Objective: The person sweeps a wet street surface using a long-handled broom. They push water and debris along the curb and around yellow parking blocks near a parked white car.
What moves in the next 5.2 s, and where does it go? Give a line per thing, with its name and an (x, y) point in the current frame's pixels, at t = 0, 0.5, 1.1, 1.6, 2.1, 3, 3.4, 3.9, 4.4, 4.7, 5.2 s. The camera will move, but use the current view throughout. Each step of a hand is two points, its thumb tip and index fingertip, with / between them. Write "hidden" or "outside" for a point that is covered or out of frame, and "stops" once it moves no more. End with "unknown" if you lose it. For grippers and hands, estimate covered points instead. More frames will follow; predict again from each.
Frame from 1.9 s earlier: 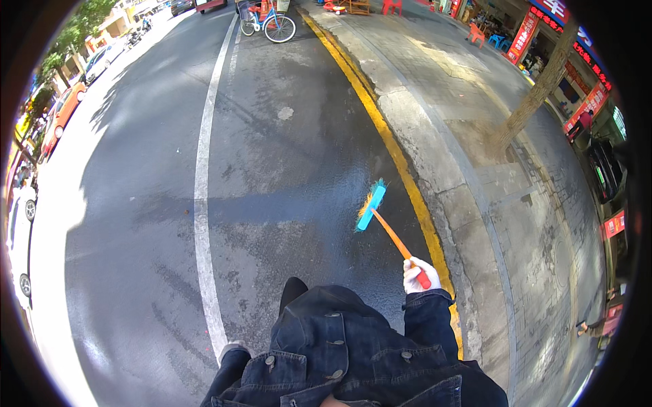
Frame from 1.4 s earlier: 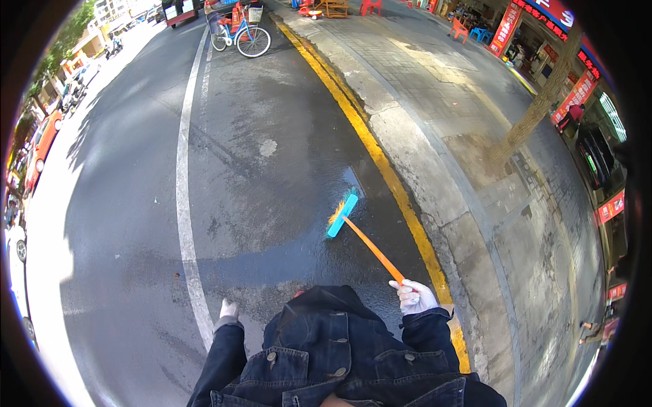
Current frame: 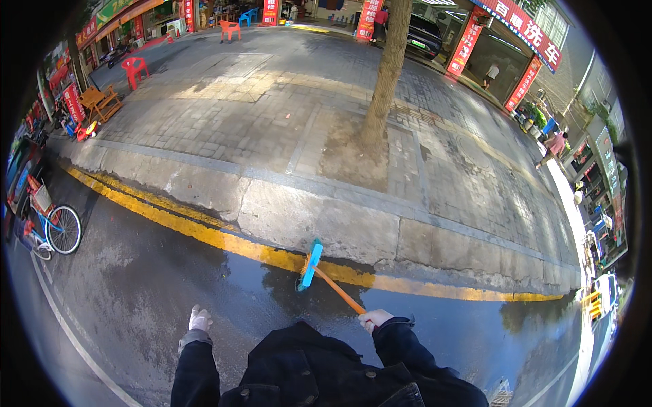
broom with orange handle and blue head: (334, 287) (227, 229) (176, 241) (271, 280) (272, 265) (359, 284) (412, 284) (370, 278) (478, 296) (494, 297) (458, 306)
left hand: (204, 311)/(196, 304) (234, 244)/(242, 252) (196, 255)/(190, 255) (303, 325)/(299, 325) (296, 299)/(293, 286) (369, 314)/(357, 306) (413, 311)/(406, 304) (371, 297)/(363, 296) (470, 317)/(468, 315) (485, 319)/(482, 315) (453, 320)/(448, 319)
right hand: (359, 317)/(364, 320) (275, 262)/(272, 264) (184, 249)/(184, 249) (281, 319)/(293, 315) (275, 318)/(292, 310) (373, 326)/(374, 321) (421, 329)/(422, 324) (416, 301)/(407, 299) (486, 315)/(483, 314) (500, 326)/(498, 327) (486, 322)/(481, 323)

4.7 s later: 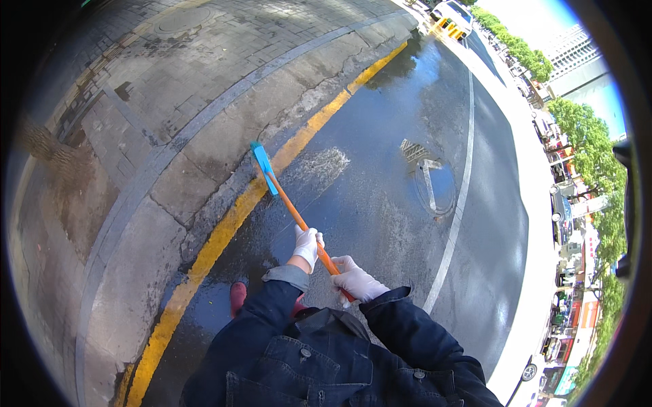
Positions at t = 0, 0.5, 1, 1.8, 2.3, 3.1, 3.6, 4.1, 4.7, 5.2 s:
broom with orange handle and blue head: (292, 210) (262, 267) (353, 142) (334, 156) (385, 97) (390, 83) (397, 86) (426, 58) (413, 68) (428, 55)
left hand: (316, 230)/(308, 226) (283, 261)/(278, 264) (379, 156)/(364, 158) (344, 161)/(337, 167) (403, 109)/(388, 115) (388, 97)/(388, 98) (405, 97)/(403, 99) (434, 68)/(432, 68) (413, 79)/(414, 80) (440, 62)/(432, 66)
right hand: (334, 283)/(335, 264) (315, 257)/(310, 261) (404, 154)/(395, 153) (388, 145)/(375, 148) (428, 96)/(420, 98) (424, 87)/(417, 89) (430, 81)/(424, 82) (446, 63)/(444, 62) (438, 66)/(432, 68) (452, 53)/(448, 56)

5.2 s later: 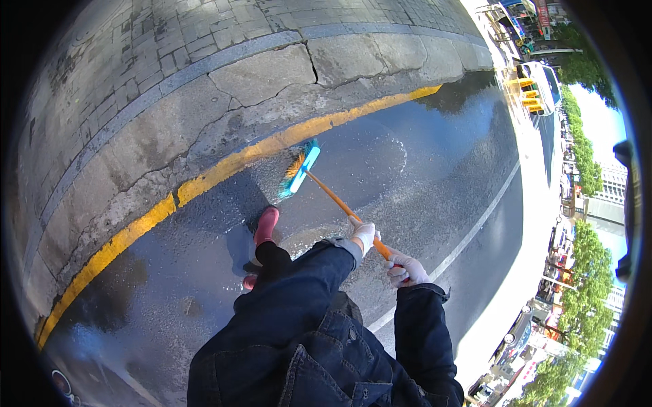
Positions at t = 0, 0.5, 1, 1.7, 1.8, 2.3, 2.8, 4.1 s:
broom with orange handle and blue head: (337, 199) (373, 163) (324, 197) (465, 123) (469, 119) (436, 135) (485, 118) (501, 110)
left hand: (373, 225)/(350, 219) (384, 191)/(377, 186) (331, 200)/(326, 200) (463, 140)/(461, 139) (468, 138)/(466, 138) (426, 147)/(424, 146) (492, 133)/(479, 131) (506, 121)/(498, 121)
right hand: (391, 259)/(384, 245) (410, 235)/(406, 214) (381, 212)/(367, 208) (477, 156)/(475, 149) (486, 158)/(482, 150) (475, 149)/(474, 151) (513, 139)/(507, 137) (525, 125)/(520, 124)

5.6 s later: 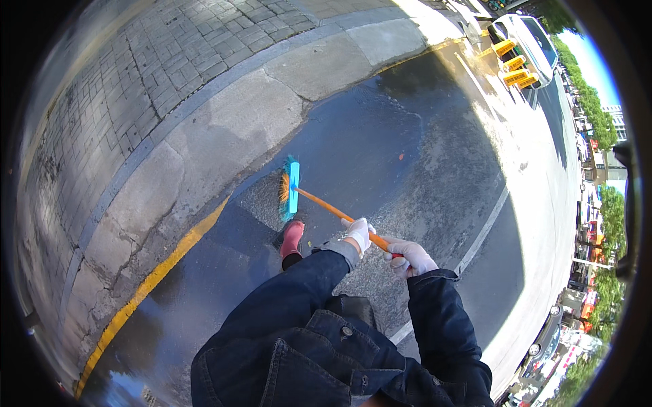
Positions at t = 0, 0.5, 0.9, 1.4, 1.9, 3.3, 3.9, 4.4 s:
broom with orange handle and blue head: (329, 208) (382, 141) (324, 182) (392, 119) (455, 73) (477, 55) (454, 64) (475, 56)
left hand: (364, 220)/(355, 220) (391, 174)/(384, 168) (339, 188)/(337, 189) (409, 135)/(398, 137) (458, 91)/(455, 88) (483, 72)/(480, 70) (457, 77)/(447, 82) (486, 69)/(477, 70)
right hand: (392, 249)/(382, 238) (405, 214)/(406, 195) (394, 191)/(381, 189) (454, 127)/(442, 127) (476, 99)/(475, 96) (498, 73)/(494, 72) (491, 67)/(484, 67) (508, 63)/(502, 63)

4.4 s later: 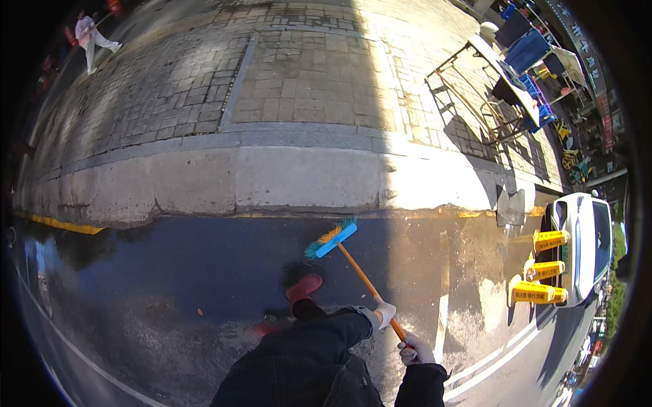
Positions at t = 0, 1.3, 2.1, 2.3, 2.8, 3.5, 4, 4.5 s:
broom with orange handle and blue head: (364, 278) (464, 277) (488, 263) (465, 271) (524, 250) (513, 271) (526, 273) (555, 256)
left hand: (390, 308)/(372, 299) (470, 298)/(470, 298) (491, 277)/(486, 276) (462, 276)/(455, 276) (526, 265)/(519, 265) (503, 280)/(502, 281) (526, 282)/(524, 283) (555, 269)/(547, 266)
right hand: (407, 339)/(401, 329) (497, 311)/(493, 313) (519, 296)/(510, 292) (498, 284)/(495, 288) (544, 274)/(540, 274) (532, 293)/(527, 290) (547, 287)/(543, 286) (564, 281)/(563, 277)

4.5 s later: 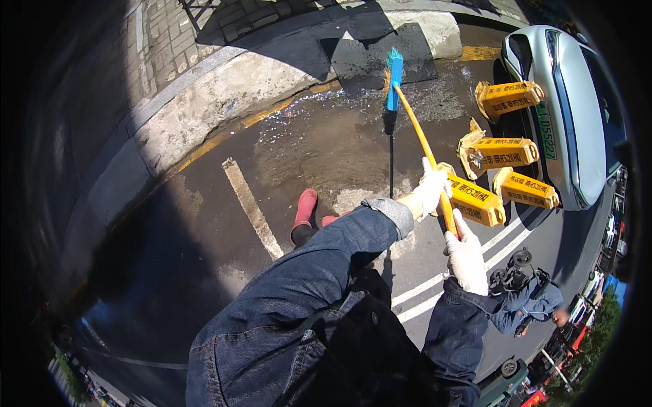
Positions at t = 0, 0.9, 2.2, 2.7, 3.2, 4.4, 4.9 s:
broom with orange handle and blue head: (423, 140) (402, 113) (522, 114) (515, 91) (450, 96) (515, 45) (494, 71)
left hand: (441, 173)/(422, 162) (433, 128)/(427, 130) (513, 130)/(513, 132) (510, 100)/(508, 100) (469, 60)/(462, 62) (515, 21)/(512, 24) (500, 51)/(500, 52)
right hand: (446, 235)/(454, 213) (472, 143)/(466, 142) (528, 146)/(533, 143) (535, 113)/(516, 119) (436, 88)/(429, 84) (501, 30)/(498, 34) (477, 62)/(474, 58)

